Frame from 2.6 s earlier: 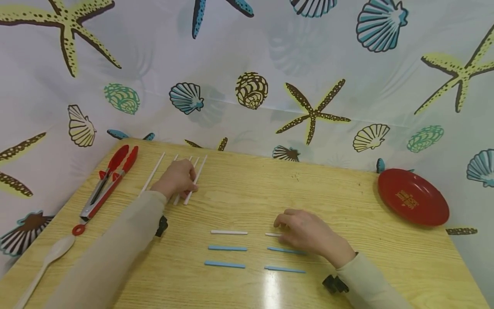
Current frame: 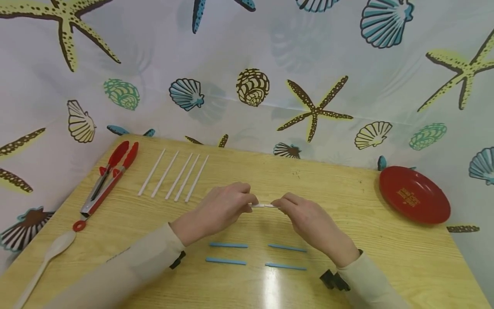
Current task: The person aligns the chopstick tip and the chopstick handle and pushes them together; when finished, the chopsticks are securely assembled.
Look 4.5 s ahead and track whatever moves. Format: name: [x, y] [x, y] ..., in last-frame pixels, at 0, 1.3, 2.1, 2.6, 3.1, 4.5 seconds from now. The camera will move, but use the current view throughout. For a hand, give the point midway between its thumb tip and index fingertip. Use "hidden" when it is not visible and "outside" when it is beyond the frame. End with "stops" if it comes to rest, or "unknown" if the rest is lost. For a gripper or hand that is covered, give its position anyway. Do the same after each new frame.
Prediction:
white chopstick handle: [249, 205] [257, 210] [218, 192] [203, 190] [200, 188] [196, 192]
white chopstick tip: [269, 205] [266, 210] [231, 161] [212, 164] [210, 166] [208, 165]
blue chopstick handle: [228, 245] [228, 245] [228, 245] [228, 245] [228, 245] [237, 231]
blue chopstick tip: [287, 248] [287, 248] [287, 248] [287, 248] [287, 248] [276, 239]
left hand: [240, 203] [239, 207] [215, 179] [200, 178] [197, 178] [223, 222]
right hand: [262, 203] [261, 205] [255, 214] [255, 225] [258, 228] [265, 228]

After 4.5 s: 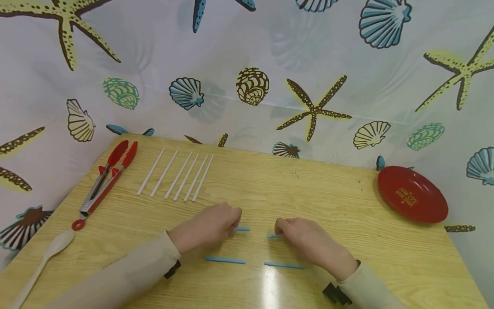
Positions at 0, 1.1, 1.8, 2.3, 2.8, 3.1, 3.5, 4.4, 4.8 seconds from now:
blue chopstick handle: [237, 229] [253, 210] [260, 209] [263, 209] [233, 195] [217, 189] [208, 190] stops
blue chopstick tip: [276, 236] [272, 211] [271, 209] [269, 209] [249, 168] [227, 163] [216, 166] stops
left hand: [223, 221] [240, 206] [241, 203] [240, 202] [230, 184] [214, 175] [204, 177] [204, 177] [210, 186]
right hand: [265, 226] [263, 208] [263, 206] [263, 205] [261, 208] [262, 226] [261, 243] [262, 245] [263, 247]

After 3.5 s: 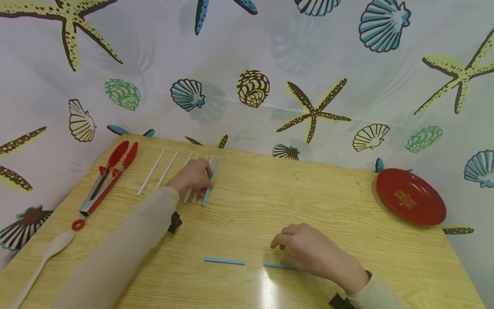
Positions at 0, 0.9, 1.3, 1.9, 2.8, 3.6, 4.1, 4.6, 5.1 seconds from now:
blue chopstick handle: [225, 261] [225, 261] [225, 261] [233, 260] [236, 224] [251, 209] [254, 209] [259, 209] [258, 212]
blue chopstick tip: [283, 266] [283, 266] [283, 266] [276, 262] [282, 239] [272, 211] stops
left hand: [204, 178] [204, 178] [210, 187] [218, 251] [222, 217] [240, 206] stops
right hand: [261, 244] [262, 246] [263, 248] [264, 252] [269, 230] [265, 207] [267, 205] stops

